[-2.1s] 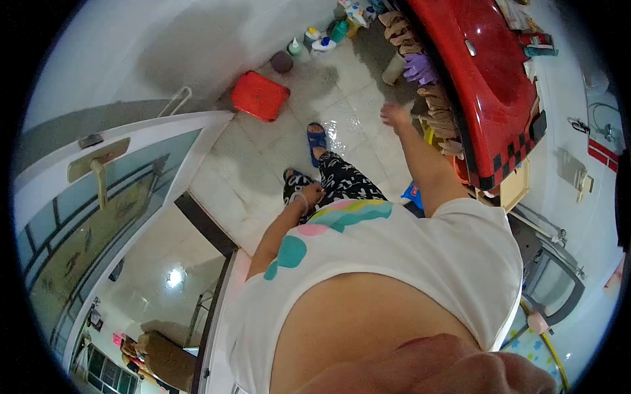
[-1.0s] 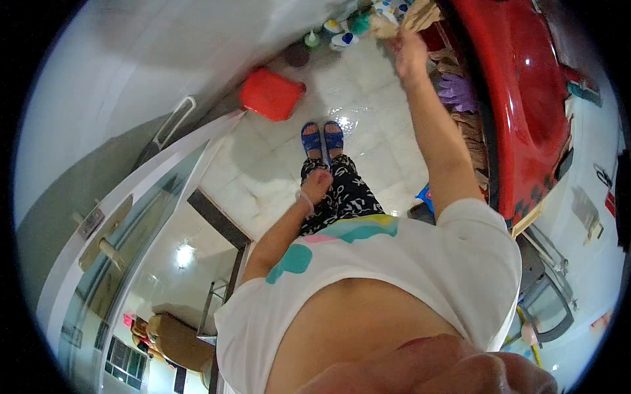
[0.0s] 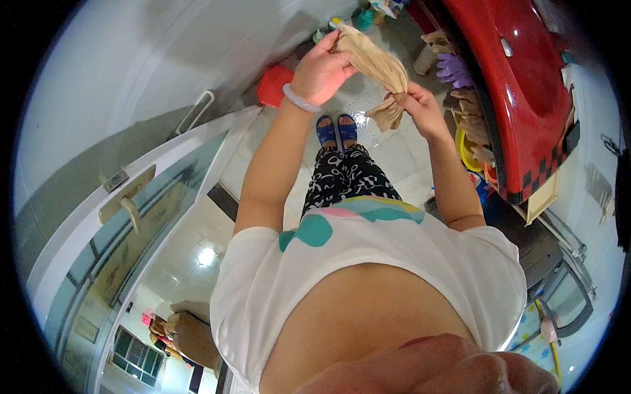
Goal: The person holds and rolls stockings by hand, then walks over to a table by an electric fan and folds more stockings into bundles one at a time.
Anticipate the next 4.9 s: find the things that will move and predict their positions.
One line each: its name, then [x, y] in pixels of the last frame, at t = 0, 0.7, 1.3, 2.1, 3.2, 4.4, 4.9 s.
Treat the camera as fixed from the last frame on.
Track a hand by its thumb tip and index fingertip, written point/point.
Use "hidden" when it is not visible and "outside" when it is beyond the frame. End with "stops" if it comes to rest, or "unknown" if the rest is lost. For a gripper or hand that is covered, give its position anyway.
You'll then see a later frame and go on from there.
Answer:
beige stockings: [380, 67] [346, 45] [355, 56] [336, 110] [383, 31] [446, 87] [429, 49]
beige stockings: [437, 41] [437, 41] [437, 41] [418, 39] [431, 126] [452, 201] [436, 159]
left hand: [347, 51]/[353, 31] [303, 29]/[315, 20] [321, 42]/[332, 36] [334, 97]/[336, 95] outside [429, 81]/[437, 68] [426, 69]/[429, 59]
right hand: [398, 96]/[389, 90] [407, 87]/[398, 79] [421, 80]/[417, 73] [430, 31]/[429, 33] [434, 96]/[422, 100] [441, 154]/[431, 146] [439, 127]/[446, 108]

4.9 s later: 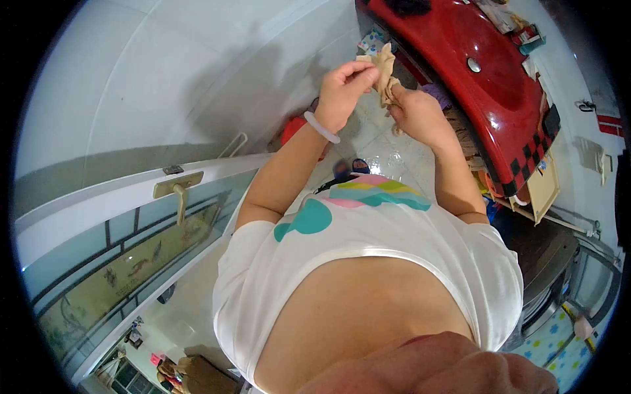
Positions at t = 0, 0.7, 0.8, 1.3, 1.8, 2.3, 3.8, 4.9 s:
beige stockings: [383, 69] [371, 87] [367, 88] [375, 87] [368, 76] [381, 73] [384, 82] [373, 80]
beige stockings: [396, 123] [400, 139] [397, 147] [393, 141] [405, 128] [405, 126] [385, 128] [372, 126]
left hand: [372, 73]/[376, 70] [351, 54]/[351, 48] [346, 51]/[345, 46] [356, 56]/[343, 47] [336, 45]/[333, 45] [352, 51]/[352, 44] [359, 73]/[362, 71] [353, 59]/[344, 52]
right hand: [395, 107]/[397, 96] [396, 112]/[392, 94] [396, 117]/[390, 106] [393, 97]/[389, 94] [399, 94]/[394, 91] [396, 84]/[394, 82] [397, 87]/[392, 79] [375, 84]/[372, 79]

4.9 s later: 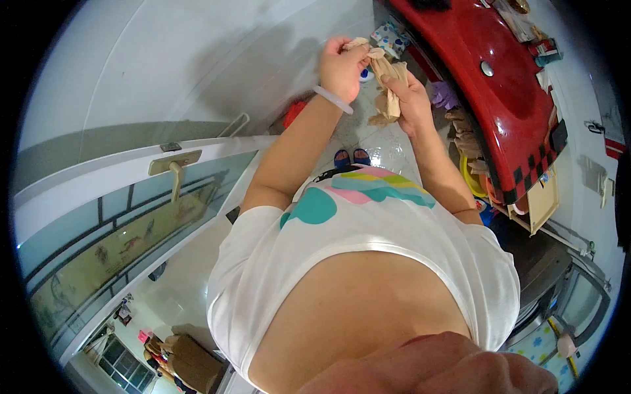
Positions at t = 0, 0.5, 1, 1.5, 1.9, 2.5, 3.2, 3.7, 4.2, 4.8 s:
beige stockings: [385, 71] [394, 91] [369, 88] [370, 74] [338, 87] [337, 91] [359, 112] [345, 121] [354, 126] [355, 131]
beige stockings: [380, 118] [389, 122] [399, 126] [392, 115] [396, 117] [383, 115] [357, 82] [341, 98] [350, 103] [350, 109]
left hand: [366, 47]/[358, 40] [374, 71]/[380, 61] [365, 66]/[353, 53] [384, 83]/[377, 65] [340, 83]/[336, 71] [333, 87]/[344, 74] [365, 91]/[377, 91] [348, 104]/[351, 106] [357, 112]/[360, 114] [358, 116]/[361, 119]
right hand: [387, 76]/[384, 70] [394, 75]/[387, 73] [383, 89]/[381, 85] [384, 72]/[383, 76] [392, 83]/[385, 84] [390, 74]/[384, 83] [382, 120]/[379, 110] [478, 163]/[480, 165] [483, 165]/[484, 165] [478, 152]/[476, 149]

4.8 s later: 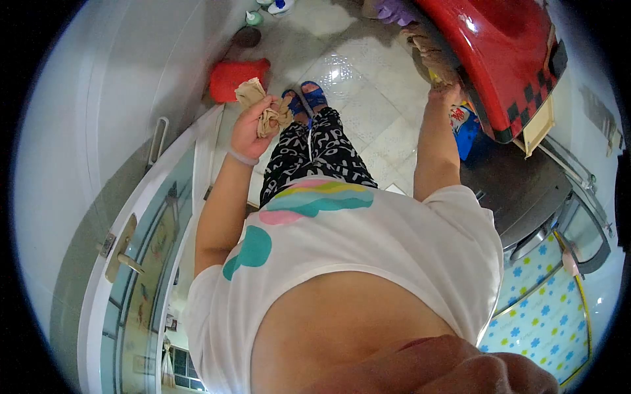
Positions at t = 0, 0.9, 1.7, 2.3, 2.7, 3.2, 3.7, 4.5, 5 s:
beige stockings: [269, 120] [260, 131] [232, 233] [245, 308] [229, 310] [217, 330] [222, 333] hidden hidden
beige stockings: [250, 93] [228, 114] [209, 253] [246, 321] [233, 323] [222, 339] [226, 340] hidden hidden
bunch of beige stockings: [434, 61] [411, 39] [214, 159] [194, 289] [187, 293] [211, 338] [211, 339] [225, 344] [242, 347]
left hand: [265, 98]/[272, 98] [252, 110]/[260, 109] [222, 234]/[220, 227] [240, 311]/[240, 311] [228, 314]/[227, 312] [217, 333]/[215, 331] [221, 336]/[219, 334] [268, 337]/[269, 336] [273, 330]/[274, 328]
right hand: [457, 79]/[453, 73] [412, 35]/[402, 29] [220, 160]/[219, 153] [192, 292]/[191, 285] [185, 292]/[185, 288] [209, 334]/[211, 331] [209, 335]/[209, 333] [224, 339]/[225, 337] [241, 341]/[241, 339]

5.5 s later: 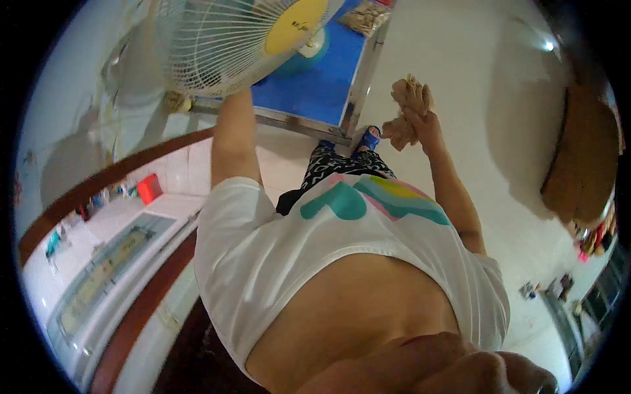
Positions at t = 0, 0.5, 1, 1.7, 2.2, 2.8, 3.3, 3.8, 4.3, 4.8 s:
beige stockings: hidden [343, 104] [322, 104] [376, 89] [395, 83] [430, 106] [484, 168] [511, 183] [521, 176] [519, 175]
beige stockings: hidden [311, 81] [283, 95] [336, 113] stops
bunch of beige stockings: [408, 110] [334, 50] stops
left hand: [253, 51]/[250, 52] [326, 102]/[328, 95] [299, 91]/[302, 93] [358, 96]/[369, 74] [349, 90]/[369, 72] [365, 107]/[391, 95] [500, 144]/[501, 133] [500, 161]/[497, 160] [506, 141]/[503, 143] [532, 161]/[537, 153]
right hand: [408, 109]/[406, 113] [345, 64]/[353, 54] [354, 109]/[353, 105] [403, 78]/[397, 71] [446, 82]/[439, 75] [486, 97]/[478, 88] [517, 147]/[508, 136] [570, 185]/[570, 169] [540, 201]/[544, 189] [528, 194]/[509, 185]

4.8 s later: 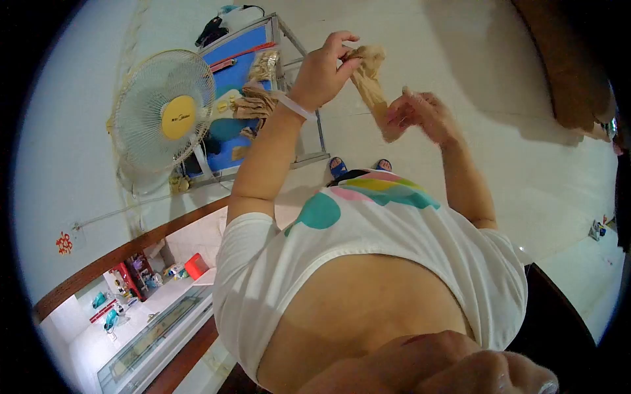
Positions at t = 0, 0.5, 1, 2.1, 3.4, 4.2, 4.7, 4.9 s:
beige stockings: [371, 84] [387, 108] [401, 81] [385, 78] [375, 73] [367, 77] [361, 82] [358, 75]
left hand: [359, 61]/[358, 49] [372, 142]/[383, 140] [364, 99]/[362, 86] [347, 79]/[350, 75] [359, 78]/[361, 76] [356, 81]/[356, 75] [341, 76]/[343, 71] [332, 73]/[336, 68]
right hand: [408, 91]/[389, 103] [397, 80]/[380, 84] [401, 80]/[399, 71] [393, 86]/[395, 75] [378, 73]/[384, 70] [383, 69]/[373, 68] [378, 74]/[370, 72] [394, 64]/[391, 63]

